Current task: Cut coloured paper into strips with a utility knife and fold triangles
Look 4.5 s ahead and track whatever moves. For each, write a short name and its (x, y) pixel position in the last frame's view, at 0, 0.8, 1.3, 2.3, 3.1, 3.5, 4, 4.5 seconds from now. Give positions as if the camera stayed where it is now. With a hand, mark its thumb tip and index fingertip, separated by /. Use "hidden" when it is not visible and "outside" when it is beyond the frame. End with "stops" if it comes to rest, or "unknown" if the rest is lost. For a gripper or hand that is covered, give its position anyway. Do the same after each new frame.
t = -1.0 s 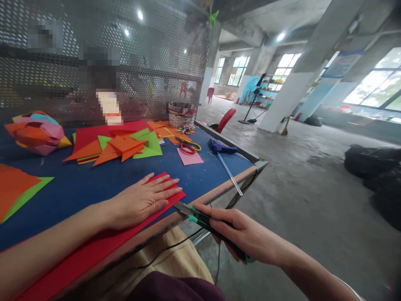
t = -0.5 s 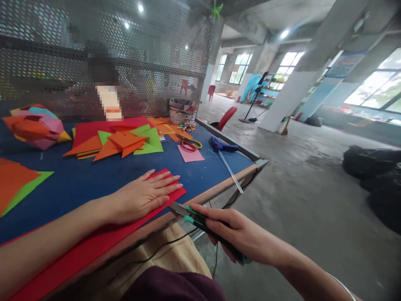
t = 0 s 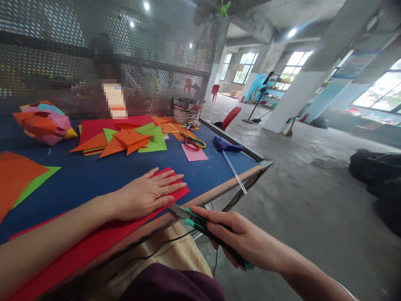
green and black utility knife: (209, 230) (198, 234) (192, 238) (206, 214) (207, 213) (205, 214) (203, 219) (200, 221)
long folded red paper: (118, 229) (117, 231) (117, 231) (134, 200) (141, 196) stops
left hand: (175, 198)/(185, 187) (175, 199)/(186, 186) (174, 199)/(186, 187) (171, 165)/(168, 155) (170, 193)/(182, 186) stops
right hand: (202, 222)/(187, 205) (193, 226)/(179, 211) (187, 232)/(172, 215) (204, 210)/(189, 193) (205, 206)/(189, 193) (202, 210)/(189, 193) (201, 213)/(186, 198) (196, 217)/(185, 200)

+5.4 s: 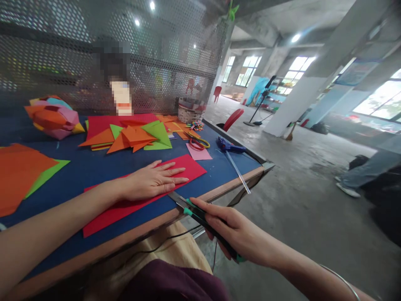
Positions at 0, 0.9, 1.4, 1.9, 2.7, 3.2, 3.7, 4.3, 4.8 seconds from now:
green and black utility knife: (204, 221) (195, 226) (196, 227) (195, 228) (186, 235) (178, 239) (176, 241) (170, 246) (165, 248)
left hand: (176, 187)/(186, 181) (176, 187)/(188, 182) (165, 191)/(177, 185) unknown
right hand: (203, 215)/(188, 200) (194, 221)/(178, 203) (193, 221)/(179, 205) (192, 223)/(178, 205) (185, 228)/(171, 210) (175, 232)/(159, 212) (172, 232)/(158, 211) (168, 238)/(151, 217) (162, 242)/(145, 225)

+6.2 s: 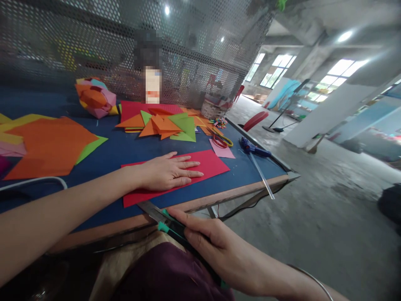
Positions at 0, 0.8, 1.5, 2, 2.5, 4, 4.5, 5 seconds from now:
green and black utility knife: (181, 236) (174, 239) (173, 239) (168, 242) (244, 177) (242, 160) stops
long folded red paper: hidden (175, 175) (175, 176) (175, 176) (173, 177) hidden (149, 163) (163, 166)
right hand: (182, 230)/(157, 212) (176, 231)/(153, 214) (175, 232)/(150, 218) (170, 235)/(139, 222) (251, 179)/(245, 156) (215, 163)/(214, 148) (201, 173)/(200, 150) (197, 182)/(192, 161)

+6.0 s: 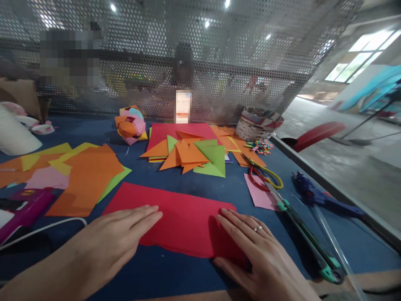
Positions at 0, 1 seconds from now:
left hand: (128, 234)/(162, 219) (148, 238)/(166, 212)
right hand: (220, 247)/(217, 216) (231, 232)/(213, 217)

